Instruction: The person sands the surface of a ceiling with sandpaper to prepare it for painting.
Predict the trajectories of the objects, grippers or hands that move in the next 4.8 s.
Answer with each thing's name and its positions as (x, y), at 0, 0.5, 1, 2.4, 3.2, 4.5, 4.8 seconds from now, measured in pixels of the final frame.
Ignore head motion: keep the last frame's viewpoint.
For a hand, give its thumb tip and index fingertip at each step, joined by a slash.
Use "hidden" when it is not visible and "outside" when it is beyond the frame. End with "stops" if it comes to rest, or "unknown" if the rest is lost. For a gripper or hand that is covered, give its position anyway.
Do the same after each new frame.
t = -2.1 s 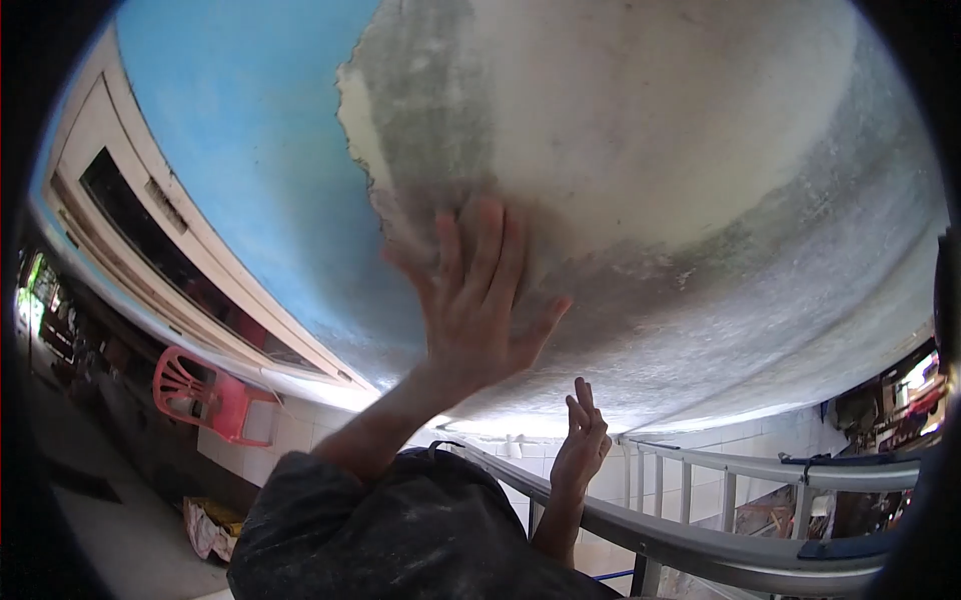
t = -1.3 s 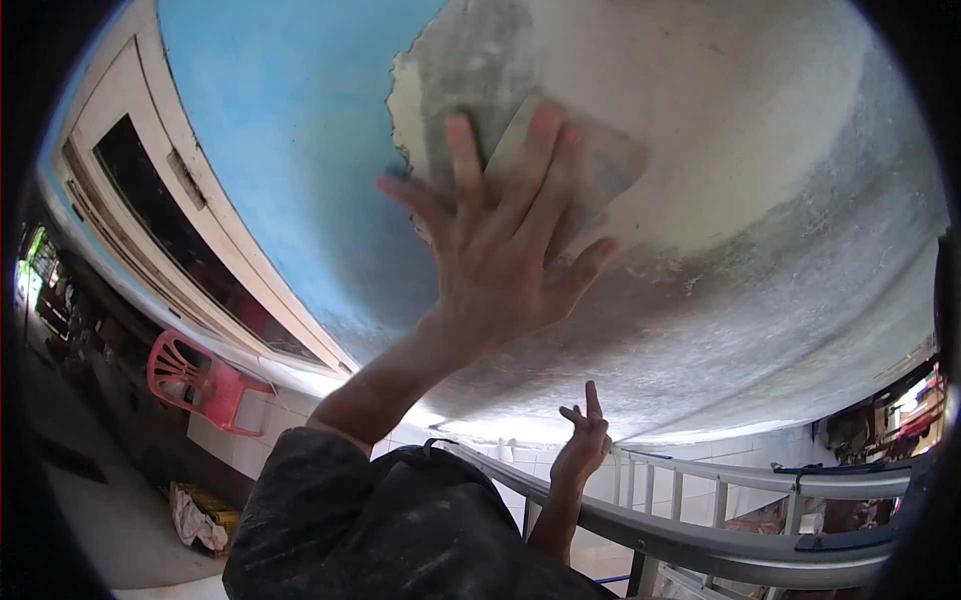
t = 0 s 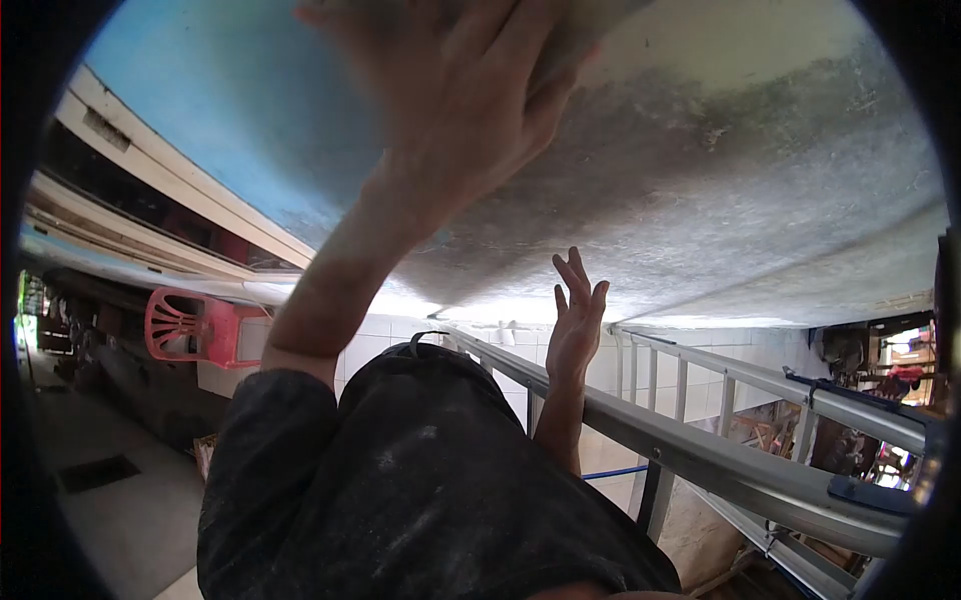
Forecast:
folded sheet of sandpaper: (571, 27) outside hidden outside (523, 100) (542, 258) (662, 224)
left hand: (570, 41)/outside outside unknown
right hand: (607, 290)/(572, 253) (605, 289)/(562, 261) (605, 285)/(572, 259) (592, 282)/(573, 266) (603, 284)/(587, 262) (553, 266)/(544, 244) (649, 250)/(659, 216)

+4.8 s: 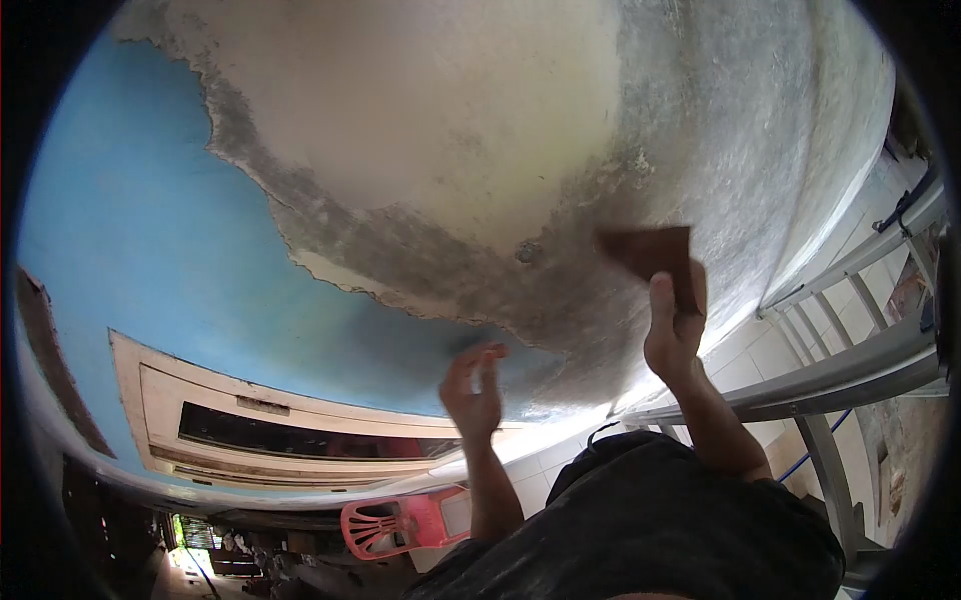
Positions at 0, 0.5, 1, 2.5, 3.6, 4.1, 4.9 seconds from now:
folded sheet of sandpaper: (656, 258) (522, 248) (517, 248) (542, 254) (511, 211) (536, 253) (504, 201)
left hand: (490, 351)/(492, 347) (407, 346)/(445, 355) (404, 348)/(445, 356) (385, 354)/(442, 359) stops
right hand: (660, 284)/(652, 254) (489, 287)/(485, 235) (472, 309)/(481, 245) (507, 300)/(508, 258) (491, 270)/(487, 223) (504, 302)/(501, 264) (485, 260)/(478, 209)

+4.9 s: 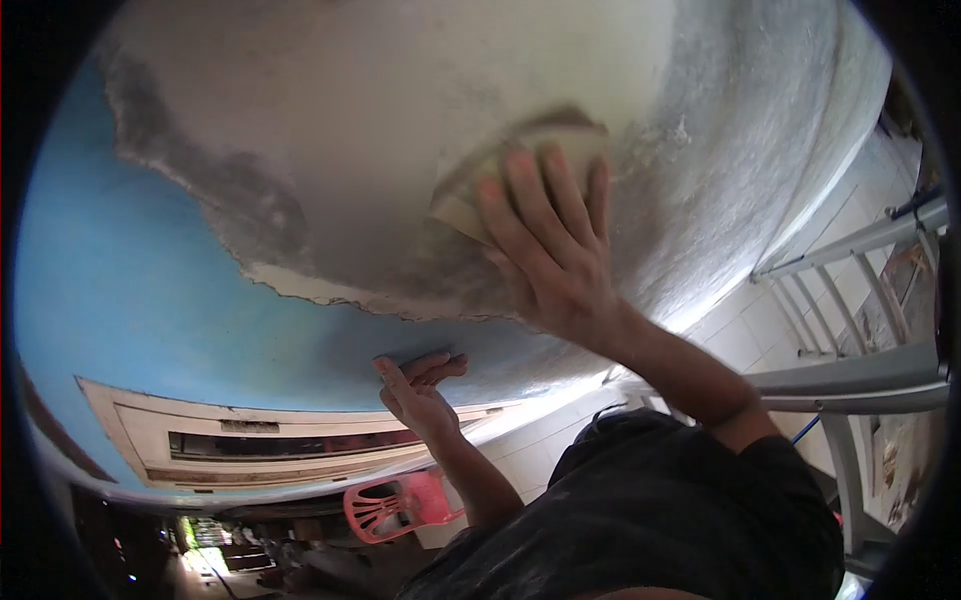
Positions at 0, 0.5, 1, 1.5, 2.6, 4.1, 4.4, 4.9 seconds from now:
folded sheet of sandpaper: (518, 177) (538, 202) (553, 239) (561, 242) hidden (500, 197) (536, 250) (557, 229)
left hand: (370, 365)/(439, 359) (363, 362)/(438, 357) (363, 364)/(439, 360) (360, 375)/(436, 360) (353, 385)/(437, 362) (356, 382)/(433, 362) stops
right hand: (495, 251)/(485, 188) (515, 270)/(517, 202) (520, 282)/(525, 222) (533, 292)/(534, 235) unknown

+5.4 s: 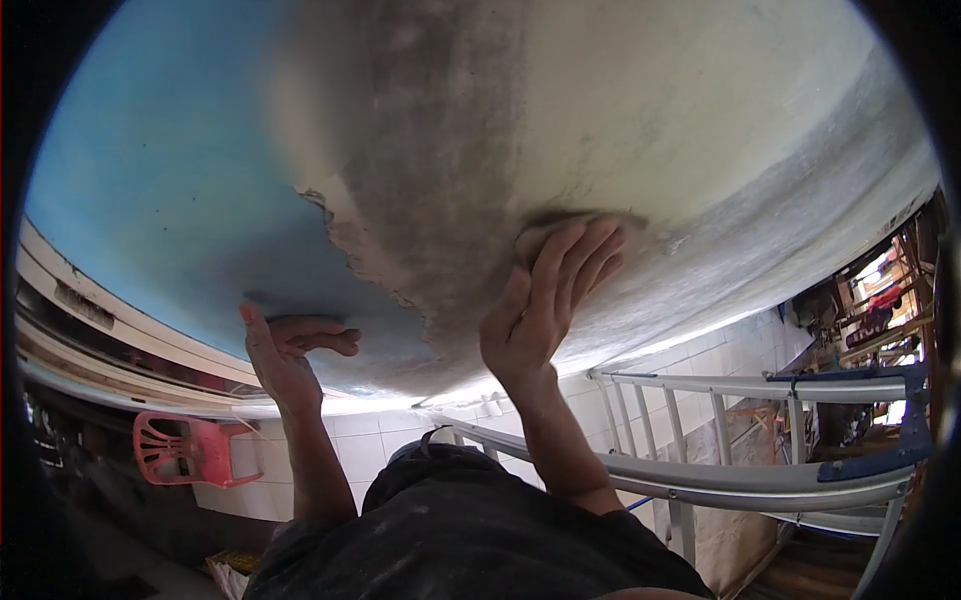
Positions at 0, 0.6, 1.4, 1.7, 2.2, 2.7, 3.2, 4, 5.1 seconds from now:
folded sheet of sandpaper: (575, 243) (566, 264) (564, 257) (585, 228) (560, 267) (603, 229) (567, 271) (604, 202) (558, 288)
left hand: (236, 307)/(332, 325) (235, 310)/(328, 329) (238, 315)/(328, 326) (234, 314)/(330, 329) (234, 313)/(326, 326) (231, 319)/(328, 330) (234, 316)/(324, 330) (238, 314)/(327, 331) (277, 319)/(341, 324)
right hand: (516, 273)/(557, 221) (508, 293)/(551, 247) (513, 289)/(556, 237) (520, 268)/(576, 213) (495, 295)/(539, 240) (534, 264)/(587, 209) (502, 296)/(548, 251) (537, 243)/(598, 180) (556, 371)/(545, 319)

